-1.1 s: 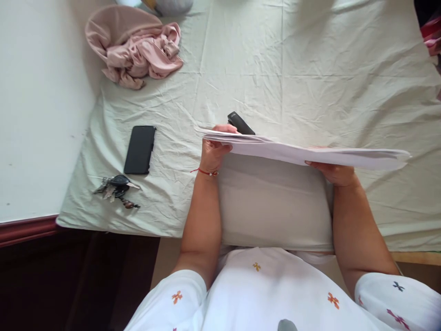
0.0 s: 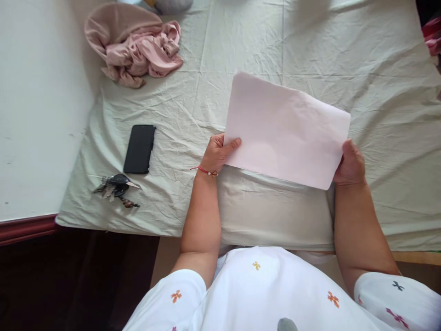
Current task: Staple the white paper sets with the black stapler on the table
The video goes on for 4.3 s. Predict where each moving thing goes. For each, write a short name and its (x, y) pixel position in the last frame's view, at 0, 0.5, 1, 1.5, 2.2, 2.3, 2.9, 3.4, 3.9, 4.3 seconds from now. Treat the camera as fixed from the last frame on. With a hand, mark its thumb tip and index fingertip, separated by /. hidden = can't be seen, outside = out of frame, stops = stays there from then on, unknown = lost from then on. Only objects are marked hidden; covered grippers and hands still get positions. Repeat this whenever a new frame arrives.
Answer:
stack of white paper sheets: (286, 131) (291, 188) (294, 189) (304, 183) (310, 178) (309, 177) (305, 176) (305, 176) (306, 177) (302, 184)
left hand: (243, 140)/(241, 142) (255, 172)/(252, 172) (255, 160)/(251, 162) (251, 151)/(244, 152) (253, 140)/(252, 125) (252, 140)/(253, 127) (248, 133)/(249, 130) (249, 136)/(249, 131) (251, 138)/(250, 133) (247, 135)/(247, 125)
right hand: (343, 138)/(322, 134) (352, 165)/(319, 166) (312, 171)/(309, 171) (318, 164)/(319, 166) (321, 161)/(320, 162) (320, 162)/(320, 162) (320, 161)/(321, 162) (320, 161)/(321, 161) (319, 161)/(320, 162) (322, 168)/(319, 167)

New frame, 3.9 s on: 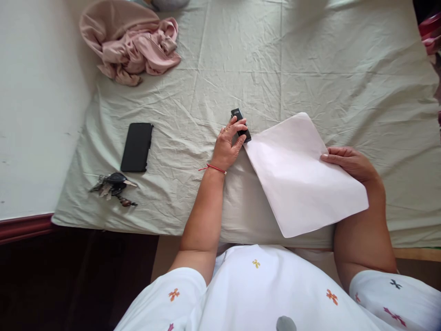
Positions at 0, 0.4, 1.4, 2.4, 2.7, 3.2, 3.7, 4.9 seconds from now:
stack of white paper sheets: (304, 175) (300, 182) (281, 155) stops
black stapler: (241, 125) (242, 127) (231, 117) stops
left hand: (249, 137)/(248, 131) (245, 133)/(246, 123) (254, 144)/(250, 145) (254, 140)/(253, 140) (255, 140)/(253, 141) (252, 140)/(252, 141) (245, 131)/(247, 134) (248, 134)/(250, 140)
right hand: (317, 159)/(318, 160) (319, 166)/(317, 165) (309, 151)/(305, 147) (308, 151)/(306, 153) (308, 149)/(306, 139) (310, 148)/(307, 144) (309, 148)/(306, 142) (311, 146)/(309, 136)

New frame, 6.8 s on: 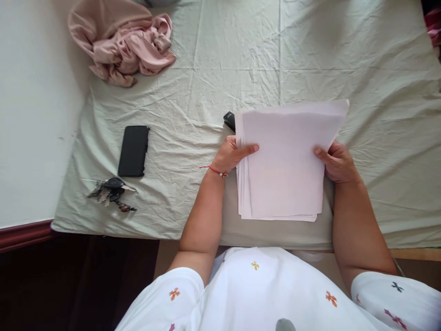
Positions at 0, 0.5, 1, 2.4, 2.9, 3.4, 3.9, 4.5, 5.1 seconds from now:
stack of white paper sheets: (285, 161) (253, 91) (263, 79) (304, 100) (305, 124) (306, 125) (302, 127) (304, 129) (308, 136)
left hand: (261, 147)/(259, 141) (211, 117)/(221, 108) (225, 117)/(238, 113) (222, 134)/(226, 126) (236, 143)/(230, 137) (245, 156)/(240, 142) (245, 160)/(242, 144) (248, 159)/(244, 143) (247, 156)/(243, 142)
right hand: (314, 150)/(311, 140) (332, 151)/(316, 132) (316, 156)/(305, 136) (329, 149)/(343, 139) (324, 154)/(339, 141) (322, 157)/(335, 148) (317, 161)/(332, 147) (314, 161)/(329, 141) (310, 160)/(322, 147)

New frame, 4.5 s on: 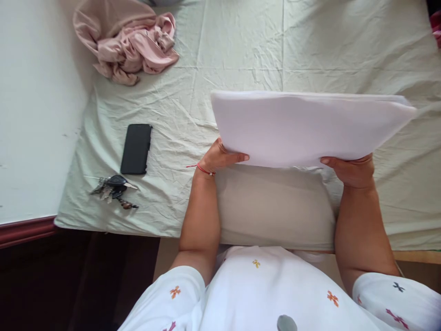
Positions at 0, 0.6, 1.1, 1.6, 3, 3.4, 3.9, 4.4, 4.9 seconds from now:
stack of white paper sheets: (307, 129) (310, 136) (313, 132) (317, 130) (294, 130) (284, 180) (290, 182) (291, 182) (297, 175)
right hand: (316, 161)/(331, 141) (312, 160)/(324, 147) (315, 160)/(327, 144) (314, 158)/(324, 145) (357, 143)/(341, 139) (342, 164)/(317, 160) unknown

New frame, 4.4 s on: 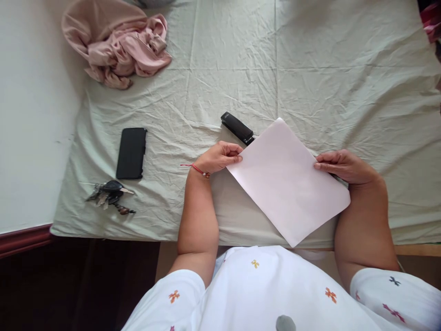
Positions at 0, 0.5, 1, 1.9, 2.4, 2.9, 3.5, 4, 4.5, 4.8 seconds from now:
stack of white paper sheets: (288, 181) (294, 174) (299, 171) (296, 171) (298, 171) (297, 171) (293, 181) (281, 150) (273, 148) (274, 160)
black stapler: (237, 128) (237, 128) (237, 126) (236, 127) (235, 126) (235, 128) (236, 129) (229, 112) stops
left hand: (247, 162)/(247, 161) (223, 122)/(225, 125) (253, 143)/(252, 132) (242, 134)/(241, 130) (242, 134)/(242, 131) (244, 137)/(243, 133) (236, 129)/(235, 120) (221, 119)/(232, 139) (242, 140)/(234, 152) (249, 146)/(245, 145)
right hand: (312, 166)/(312, 168) (315, 161)/(315, 160) (316, 159)/(318, 159) (317, 159)/(320, 159) (317, 160)/(320, 159) (317, 159)/(320, 159) (319, 169)/(318, 168) (308, 152)/(307, 151) (305, 152)/(303, 151) (301, 156)/(299, 150)

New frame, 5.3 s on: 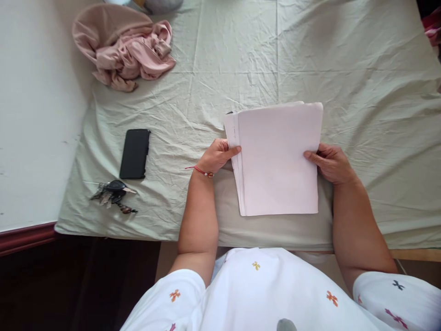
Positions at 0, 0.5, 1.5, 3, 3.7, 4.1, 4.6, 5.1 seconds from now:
stack of white paper sheets: (275, 159) (275, 160) (274, 162) (287, 160) (265, 98) (275, 101) (316, 110) (318, 135)
left hand: (244, 149)/(245, 151) (245, 148)/(245, 148) (247, 148)/(247, 148) (267, 156)/(269, 152) (233, 124)/(234, 117) (246, 128)/(244, 120) (246, 143)/(243, 127) (240, 144)/(234, 145)
right hand: (304, 154)/(300, 149) (304, 154)/(299, 147) (307, 149)/(302, 145) (307, 159)/(307, 149) (351, 144)/(324, 140) (304, 158)/(315, 140) (351, 142)/(360, 137) (342, 155)/(360, 130)

